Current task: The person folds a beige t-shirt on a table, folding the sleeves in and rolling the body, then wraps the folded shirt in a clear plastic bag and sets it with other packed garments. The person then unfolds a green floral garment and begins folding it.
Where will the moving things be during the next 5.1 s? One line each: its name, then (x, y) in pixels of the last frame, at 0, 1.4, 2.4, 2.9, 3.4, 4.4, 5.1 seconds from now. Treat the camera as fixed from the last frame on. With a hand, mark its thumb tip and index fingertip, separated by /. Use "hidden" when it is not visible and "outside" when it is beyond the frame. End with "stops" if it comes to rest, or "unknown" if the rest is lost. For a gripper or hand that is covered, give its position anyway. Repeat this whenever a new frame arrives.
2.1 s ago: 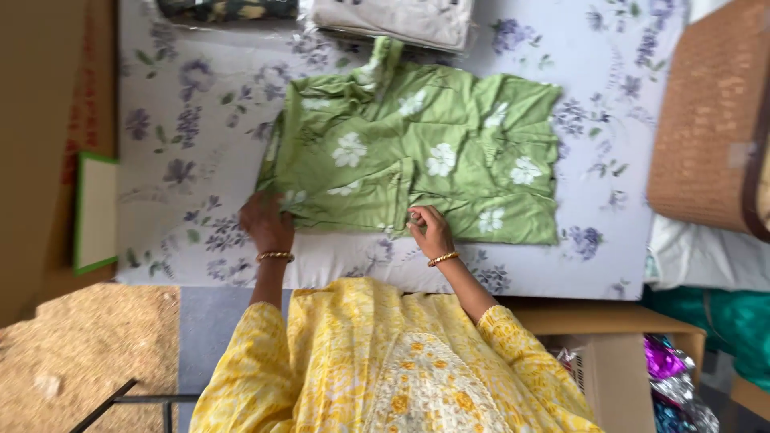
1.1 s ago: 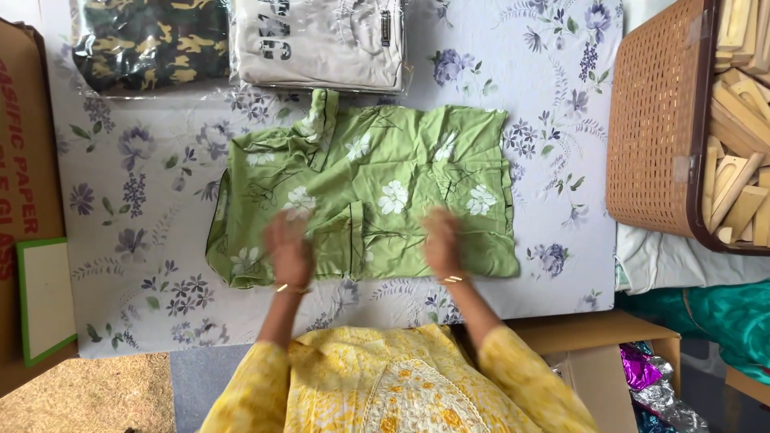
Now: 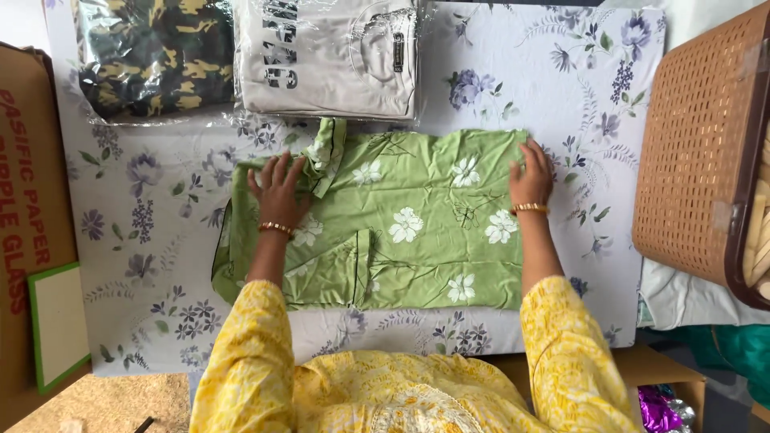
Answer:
green floral shirt: (378, 221) (398, 254) (377, 241) (382, 234) (382, 231) (382, 245) (384, 245)
left hand: (316, 195)/(302, 158) (276, 199)/(275, 176) (292, 234)/(287, 199) (318, 242)/(320, 207) (268, 223)/(281, 193) (292, 207)/(275, 173) (233, 193)/(226, 176)
right hand: (516, 164)/(524, 144) (522, 222)/(525, 203) (493, 229)/(488, 209) (554, 214)/(549, 197) (520, 218)/(542, 206) (490, 209)/(512, 181) (523, 200)/(536, 195)

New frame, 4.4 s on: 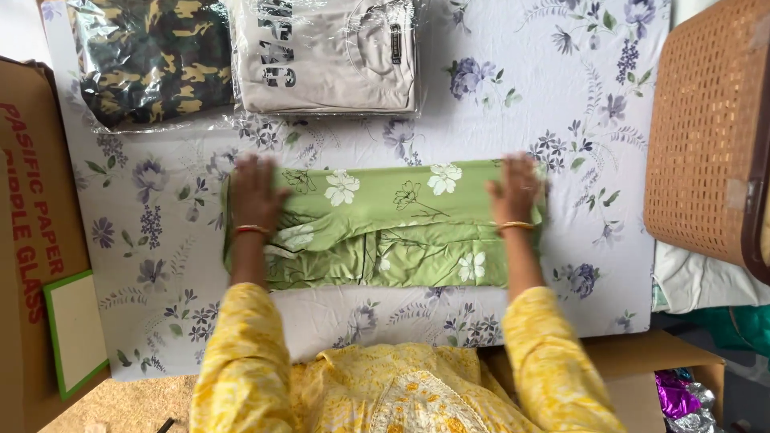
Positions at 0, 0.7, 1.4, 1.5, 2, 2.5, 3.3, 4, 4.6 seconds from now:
left hand: (292, 190)/(273, 158) (232, 181)/(225, 165) (240, 227)/(241, 218) (237, 226)/(239, 213) (255, 238)/(257, 215) (280, 200)/(289, 170) (265, 196)/(273, 170) (311, 188)/(297, 161) (276, 174)/(268, 146)
right hand: (487, 182)/(507, 152) (519, 174)/(532, 168) (512, 219)/(510, 210) (518, 222)/(517, 216) (501, 246)/(500, 225) (344, 203)/(361, 179) (373, 195)/(369, 181) (373, 207)/(375, 193) (509, 189)/(512, 170)

